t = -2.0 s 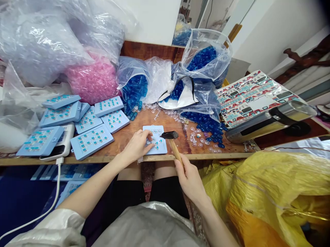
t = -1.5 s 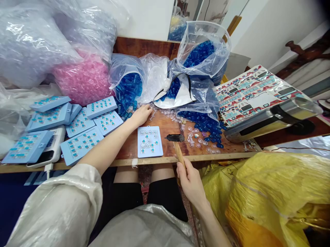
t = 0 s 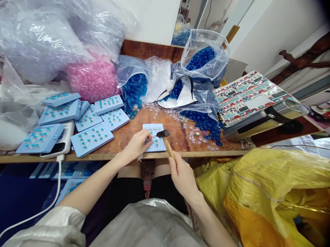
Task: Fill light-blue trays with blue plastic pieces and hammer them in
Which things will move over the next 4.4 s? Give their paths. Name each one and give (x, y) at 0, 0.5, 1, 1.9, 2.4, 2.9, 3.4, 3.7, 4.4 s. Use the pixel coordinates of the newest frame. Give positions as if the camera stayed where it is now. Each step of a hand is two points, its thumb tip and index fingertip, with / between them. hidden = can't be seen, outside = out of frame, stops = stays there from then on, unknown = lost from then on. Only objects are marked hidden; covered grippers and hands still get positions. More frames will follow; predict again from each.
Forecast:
wooden-handled hammer: (169, 147) (175, 148) (174, 151) (176, 148) (185, 151) (179, 150) (183, 152) (181, 148) (162, 153)
left hand: (150, 142)/(150, 143) (159, 143)/(159, 143) (156, 142)/(158, 140) (154, 134)/(157, 130) (170, 117)/(172, 119) (148, 122)/(151, 120) (158, 118)/(160, 119) (145, 146)/(150, 144) (145, 146)/(152, 140)
right hand: (171, 159)/(167, 153) (177, 160)/(173, 154) (176, 163)/(171, 156) (178, 159)/(175, 151) (185, 162)/(181, 155) (180, 160)/(176, 154) (183, 162)/(179, 158) (180, 160)/(177, 154) (167, 165)/(163, 160)

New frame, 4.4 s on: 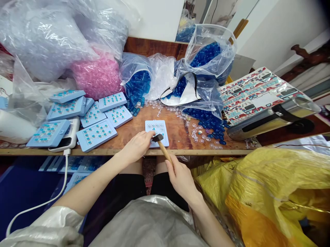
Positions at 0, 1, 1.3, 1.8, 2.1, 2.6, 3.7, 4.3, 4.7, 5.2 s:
wooden-handled hammer: (164, 150) (179, 144) (179, 146) (178, 148) (177, 139) (179, 139) (180, 146) stops
long blue plastic piece: hidden hidden (144, 115) (156, 127) stops
left hand: (148, 142)/(155, 137) (144, 106)/(147, 104) (144, 117)/(148, 113) (153, 130)/(153, 128) (152, 129)/(154, 128) (139, 116)/(142, 115) (158, 141)/(159, 139) (158, 142)/(157, 139) (157, 141)/(159, 139) (160, 140)/(159, 138)
right hand: (169, 162)/(165, 157) (180, 155)/(176, 151) (180, 155)/(176, 151) (179, 157)/(176, 153) (176, 148)/(173, 141) (180, 149)/(176, 147) (181, 156)/(177, 150) stops

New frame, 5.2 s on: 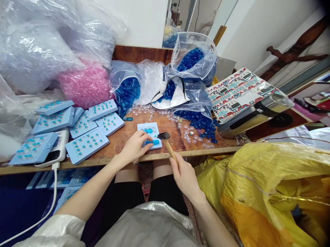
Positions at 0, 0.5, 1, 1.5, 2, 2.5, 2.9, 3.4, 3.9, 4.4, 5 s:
wooden-handled hammer: (170, 149) (190, 149) (186, 149) (180, 151) (174, 150) (164, 144) (166, 146) (166, 148) (166, 150) (164, 150) (161, 143)
small blue plastic piece: hidden hidden hidden (143, 123) (145, 135) stops
left hand: (152, 144)/(151, 142) (182, 111)/(182, 112) (184, 113)/(185, 113) (147, 126)/(144, 122) (142, 135)/(143, 135) (143, 136)/(146, 133) (144, 135)/(145, 133) (144, 135)/(145, 133) (140, 138)/(144, 135) (141, 137)/(146, 135) (143, 136)/(146, 133)
right hand: (173, 159)/(169, 154) (189, 157)/(185, 151) (185, 159)/(181, 156) (179, 161)/(176, 157) (173, 160)/(170, 156) (165, 152)/(162, 147) (166, 155)/(164, 151) (167, 158)/(165, 152) (167, 160)/(164, 154) (165, 160)/(163, 155) (162, 151)/(160, 148)

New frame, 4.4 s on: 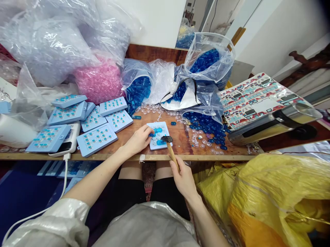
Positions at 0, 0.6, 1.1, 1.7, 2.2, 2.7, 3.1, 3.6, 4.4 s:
wooden-handled hammer: (172, 152) (168, 144) (169, 144) (189, 145) (192, 145) (192, 146) (193, 147) (190, 149) (176, 151)
light-blue tray: (159, 135) (160, 135) (160, 135) (161, 134) (155, 139) stops
small blue plastic piece: hidden hidden hidden hidden hidden hidden (175, 106) (163, 135) (160, 134)
left hand: (149, 137)/(154, 135) (151, 135)/(154, 133) (154, 135)/(156, 133) (172, 140)/(169, 124) (170, 114)/(175, 111) (172, 102)/(171, 103) (172, 107)/(176, 104) (163, 138)/(166, 140) (160, 135)/(165, 134)
right hand: (173, 162)/(169, 157) (170, 153)/(168, 149) (170, 152)/(168, 149) (187, 151)/(182, 147) (191, 153)/(185, 148) (191, 155)/(186, 149) (191, 155)/(186, 148) (188, 156)/(183, 151) (176, 162)/(173, 157)

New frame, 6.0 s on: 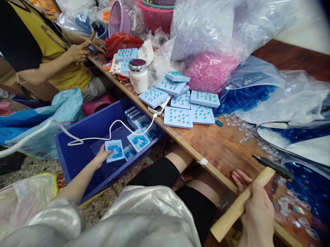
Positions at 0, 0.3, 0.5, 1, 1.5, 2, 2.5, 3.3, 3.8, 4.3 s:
wooden-handled hammer: (254, 188) (250, 188) (252, 186) (255, 188) (264, 191) (280, 211) (278, 212) (248, 167) (264, 177) (272, 193)
light-blue tray: (114, 150) (122, 152) (128, 152) hidden hidden hidden hidden hidden hidden hidden
light-blue tray: (178, 117) (178, 117) (178, 117) (179, 117) (222, 154) (230, 162) stops
right hand: (253, 180)/(242, 177) (251, 179)/(240, 176) (252, 180)/(240, 176) (257, 184)/(241, 177) (266, 190)/(247, 179) (286, 211)/(264, 198) (284, 210)/(263, 199) (252, 181)/(244, 175) (260, 186)/(248, 178) (268, 201)/(253, 192)

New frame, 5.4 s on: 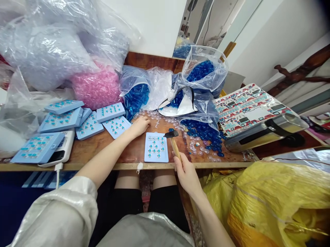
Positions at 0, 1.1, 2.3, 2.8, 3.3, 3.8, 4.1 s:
wooden-handled hammer: (176, 149) (174, 147) (181, 151) (174, 147) (181, 151) (178, 152) (181, 153)
left hand: (150, 125)/(152, 125) (159, 139)/(157, 138) (163, 141)/(162, 137) (163, 142)/(161, 137) (150, 123)/(153, 123) (161, 144)/(161, 141) (164, 145)/(164, 142)

